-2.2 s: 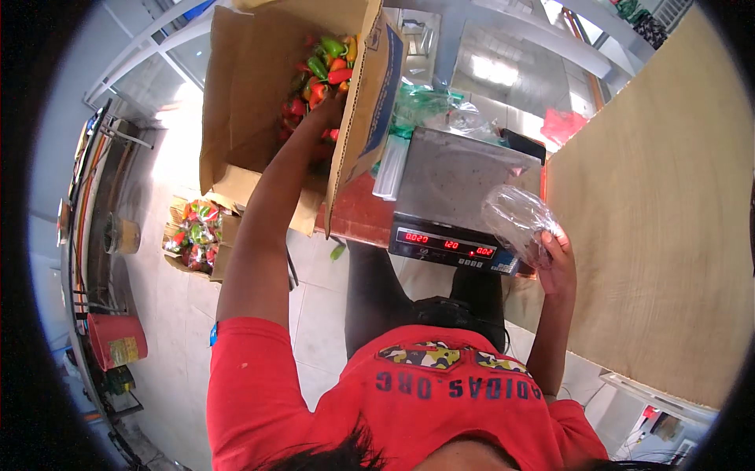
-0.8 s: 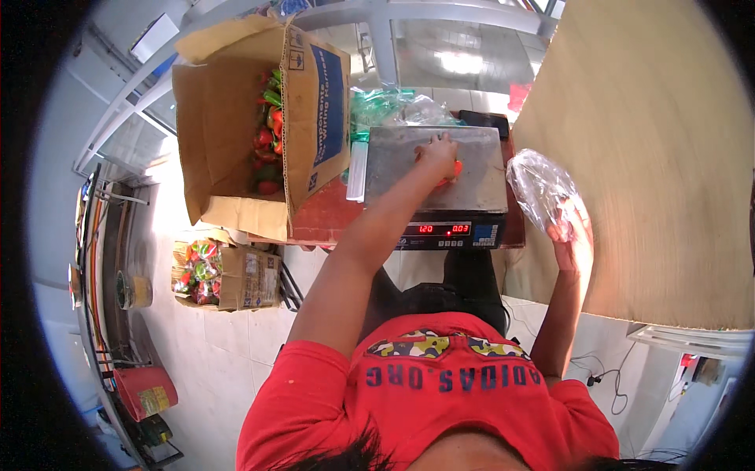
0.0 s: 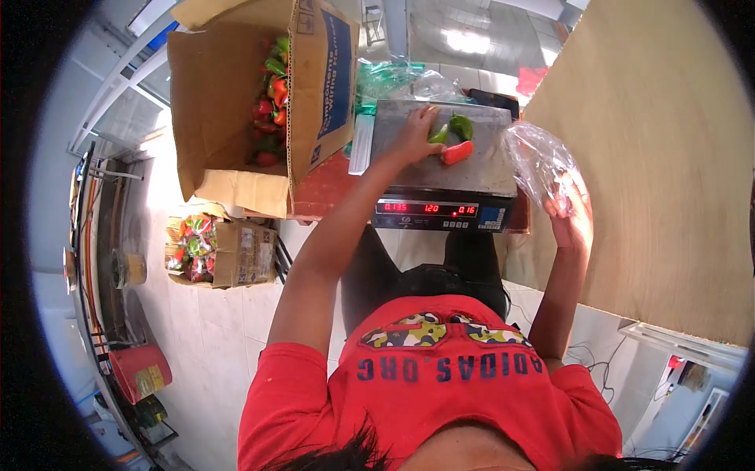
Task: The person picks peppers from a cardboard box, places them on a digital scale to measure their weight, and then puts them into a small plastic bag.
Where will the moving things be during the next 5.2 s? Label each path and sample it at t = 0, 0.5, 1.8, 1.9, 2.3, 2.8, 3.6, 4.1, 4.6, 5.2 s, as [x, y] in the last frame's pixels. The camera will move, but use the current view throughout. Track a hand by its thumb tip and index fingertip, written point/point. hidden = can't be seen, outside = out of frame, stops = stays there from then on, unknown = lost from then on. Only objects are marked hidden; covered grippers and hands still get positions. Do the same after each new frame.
clear plastic bag: [539, 164] [541, 161] [532, 159] [542, 161] [552, 163] [557, 169] [551, 160] [547, 158] [521, 150] [535, 155]
small red pepper: hidden hidden hidden hidden [222, 76] [450, 132] [448, 138] stops
green pepper: hidden hidden hidden hidden [174, 110] [435, 126] [393, 151] [380, 176] hidden hidden
short red pepper: hidden hidden hidden hidden hidden hidden hidden hidden [255, 166] [236, 106]
left hand: [444, 149]/[439, 105] [286, 49]/[299, 28] [306, 130]/[306, 113] [308, 127]/[304, 118] [227, 87]/[215, 74] [453, 135]/[445, 122] [403, 143]/[394, 143] [367, 138]/[396, 149] [249, 109]/[252, 102] [265, 131]/[265, 135]
right hand: [568, 176]/[562, 170] [567, 174]/[564, 172] [561, 172]/[556, 170] [569, 174]/[564, 173] [578, 180]/[573, 176] [585, 190]/[580, 183] [577, 179]/[572, 173] [572, 174]/[567, 171] [553, 162]/[547, 159] [563, 165]/[557, 165]

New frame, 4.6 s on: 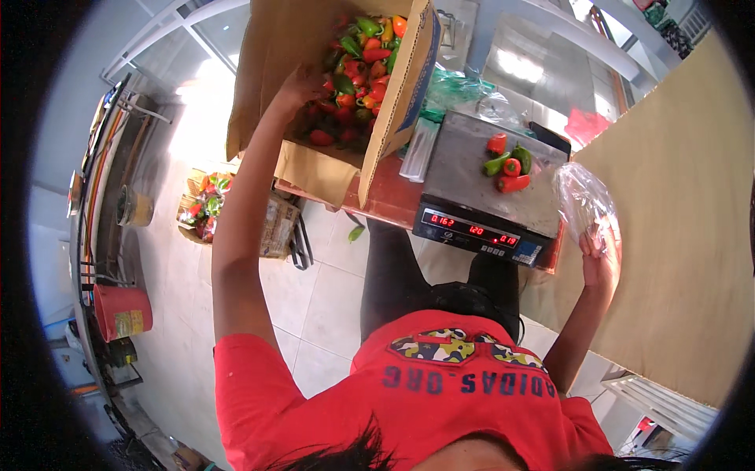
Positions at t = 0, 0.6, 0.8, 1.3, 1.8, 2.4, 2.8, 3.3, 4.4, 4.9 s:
clear plastic bag: [584, 203] [593, 210] [594, 212] [596, 211] [602, 223] [603, 223] [604, 225] [607, 224] [603, 220] [601, 218]
orange-red pepper with green patch: [497, 144] [497, 144] [497, 144] [497, 144] [497, 144] [497, 144] [497, 144] [500, 129] [490, 125] [499, 145]
short red pepper: [321, 138] [318, 71] [318, 49] [487, 168] [485, 157] [481, 158] stops
left hand: [332, 79]/[335, 73] [335, 106]/[332, 109] [313, 58]/[311, 49] [476, 178]/[485, 150] [488, 166]/[483, 151] [480, 150]/[475, 141] [481, 141]/[471, 136] [504, 135]/[493, 125] [494, 132]/[485, 119] [494, 141]/[489, 129]
right hand: [608, 222]/[603, 217] [614, 226]/[609, 224] [614, 229]/[609, 227] [614, 229]/[610, 225] [619, 244]/[616, 240] [620, 246]/[617, 241] [621, 247]/[618, 242] [624, 249]/[622, 245] [622, 242]/[619, 238] [620, 241]/[617, 237]

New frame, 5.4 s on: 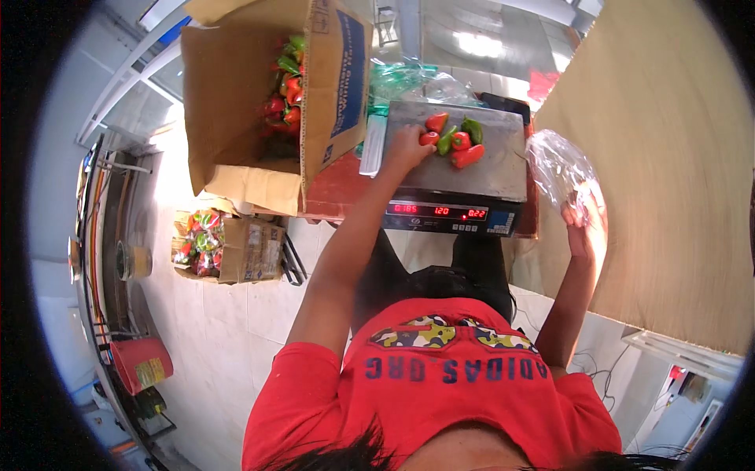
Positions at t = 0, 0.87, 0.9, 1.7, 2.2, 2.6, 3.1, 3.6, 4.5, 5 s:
clear plastic bag: [560, 170] [543, 159] [541, 157] [546, 159] [534, 155] [552, 163] [558, 169] [569, 178] [570, 175] [564, 169]
orange-red pepper with green patch: [436, 122] [436, 122] [436, 122] [436, 122] [436, 122] [436, 122] [436, 122] [436, 122] [437, 110] [432, 73]
tapered red pepper: hidden hidden hidden hidden hidden [289, 92] [445, 163] [429, 146] stops
left hand: [435, 149]/[424, 135] [283, 90]/[284, 89] [284, 95]/[284, 94] [317, 132]/[318, 128] [337, 122]/[335, 110] [280, 89]/[295, 94] [437, 173]/[436, 151] [431, 154]/[418, 139] [443, 116]/[428, 109] [441, 77]/[427, 74]
right hand: [587, 189]/[582, 184] [570, 169]/[565, 167] [570, 168]/[566, 166] [569, 170]/[564, 168] [562, 166]/[558, 165] [574, 175]/[571, 175] [581, 182]/[578, 178] [592, 196]/[588, 192] [594, 194]/[591, 187] [589, 187]/[585, 182]

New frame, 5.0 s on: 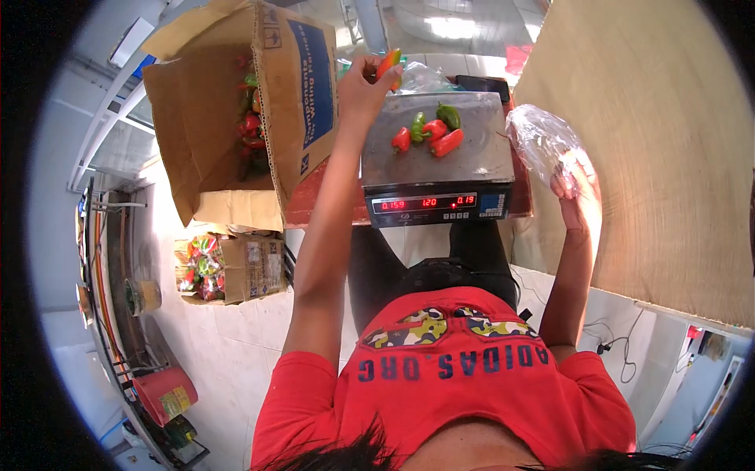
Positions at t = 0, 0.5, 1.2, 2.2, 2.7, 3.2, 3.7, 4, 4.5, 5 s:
clear plastic bag: [544, 142] [545, 143] [549, 145] [547, 144] [536, 132] [524, 134] [541, 141] [544, 143] [538, 142] [530, 135]
slim light green pepper: [418, 128] [418, 128] [418, 128] [420, 117] [420, 182] [281, 132] hidden hidden hidden hidden
orange-red pepper with green patch: [389, 67] [389, 106] [408, 110] hidden hidden [408, 122] stops
left hand: [401, 69]/[387, 69] [389, 94]/[393, 100] [416, 109]/[408, 106] [420, 116]/[422, 108] [363, 141]/[383, 139] [233, 117]/[236, 117] [261, 113]/[257, 115] [253, 116]/[252, 117] [246, 126]/[241, 122] [280, 106]/[281, 87]
right hand: [573, 157]/[569, 152] [574, 160]/[569, 157] [575, 159]/[572, 157] [574, 159]/[571, 155] [564, 145]/[560, 145] [552, 142]/[548, 139] [568, 153]/[565, 150] [571, 156]/[568, 156] [567, 153]/[565, 154] [560, 146]/[557, 146]

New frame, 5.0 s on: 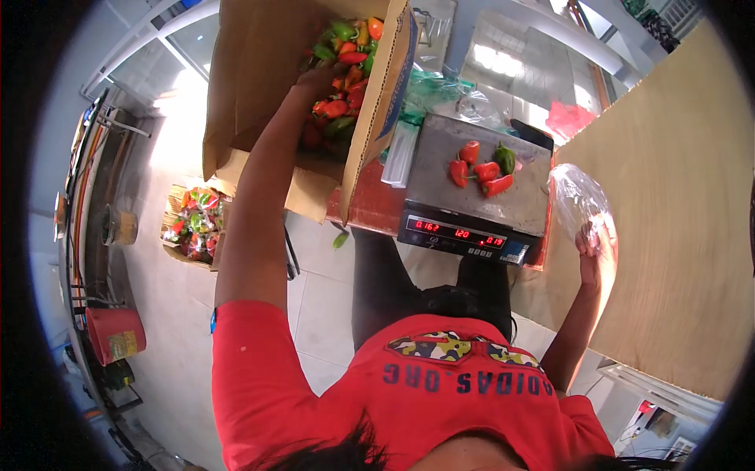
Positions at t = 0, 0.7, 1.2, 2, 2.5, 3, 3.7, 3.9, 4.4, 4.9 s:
clear plastic bag: [580, 203] [577, 202] [583, 209] [585, 212] [592, 218] [589, 215] [592, 215] [593, 216] [586, 210] [485, 220]
tapered red pepper: [458, 172] [458, 172] [458, 172] [458, 172] [458, 172] [458, 172] [450, 166] [451, 172] [428, 140] hidden
long green pepper: hidden hidden hidden [299, 30] [497, 147] [495, 153] stops
left hand: [343, 86]/[350, 67] [348, 60]/[350, 54] [384, 64]/[382, 48] [288, 57]/[281, 32] [494, 153]/[487, 136] [466, 142]/[458, 131] [439, 152]/[433, 157] [429, 156]/[431, 164] [359, 128]/[346, 102] [451, 205]/[441, 177]
right hand: [602, 220]/[599, 219] [598, 214]/[595, 214] [601, 222]/[597, 222] [604, 226]/[602, 226] [609, 241]/[607, 235] [609, 237]/[605, 232] [609, 237]/[607, 231] [610, 237]/[607, 231] [606, 230]/[603, 225] [501, 250]/[496, 243]

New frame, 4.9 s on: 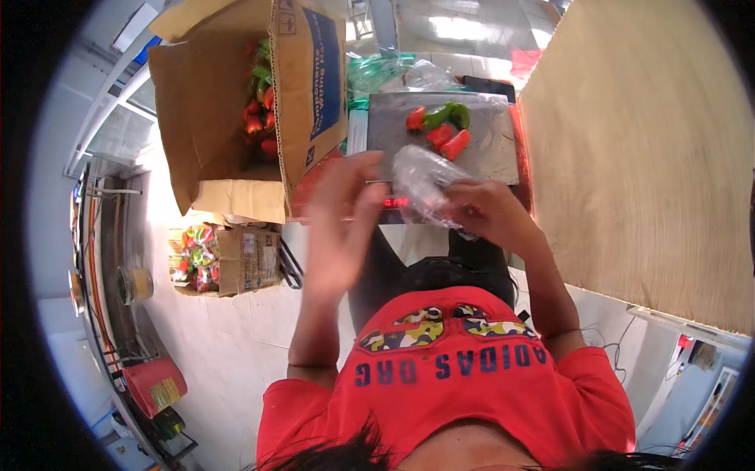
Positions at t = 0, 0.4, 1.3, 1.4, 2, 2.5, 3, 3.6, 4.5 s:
clear plastic bag: [429, 185] [406, 195] [409, 166] [411, 167] [416, 148] [418, 144] [400, 144] stops
long red pepper: [455, 145] [455, 145] [455, 145] [455, 145] [455, 145] [455, 145] [461, 152] [452, 162] hidden
dark green pepper: [460, 117] [460, 117] hidden hidden [446, 179] [430, 151] hidden hidden hidden
long green pepper: [438, 115] [438, 115] [444, 100] [443, 98] [430, 177] [427, 155] hidden hidden hidden
left hand: [368, 181]/[356, 156] [390, 186]/[385, 168] [385, 161]/[379, 157] [386, 161]/[380, 157] [399, 154]/[393, 149] [412, 162]/[406, 157] [383, 137]/[381, 141] [387, 140]/[386, 142] [371, 140]/[374, 144]
right hand: [454, 212]/[449, 205] [435, 195]/[429, 178] [433, 110]/[453, 92] [435, 108]/[450, 91] [447, 152]/[431, 147] [431, 145]/[432, 130] [452, 156]/[452, 128] [450, 132]/[443, 129] [430, 109]/[422, 96]

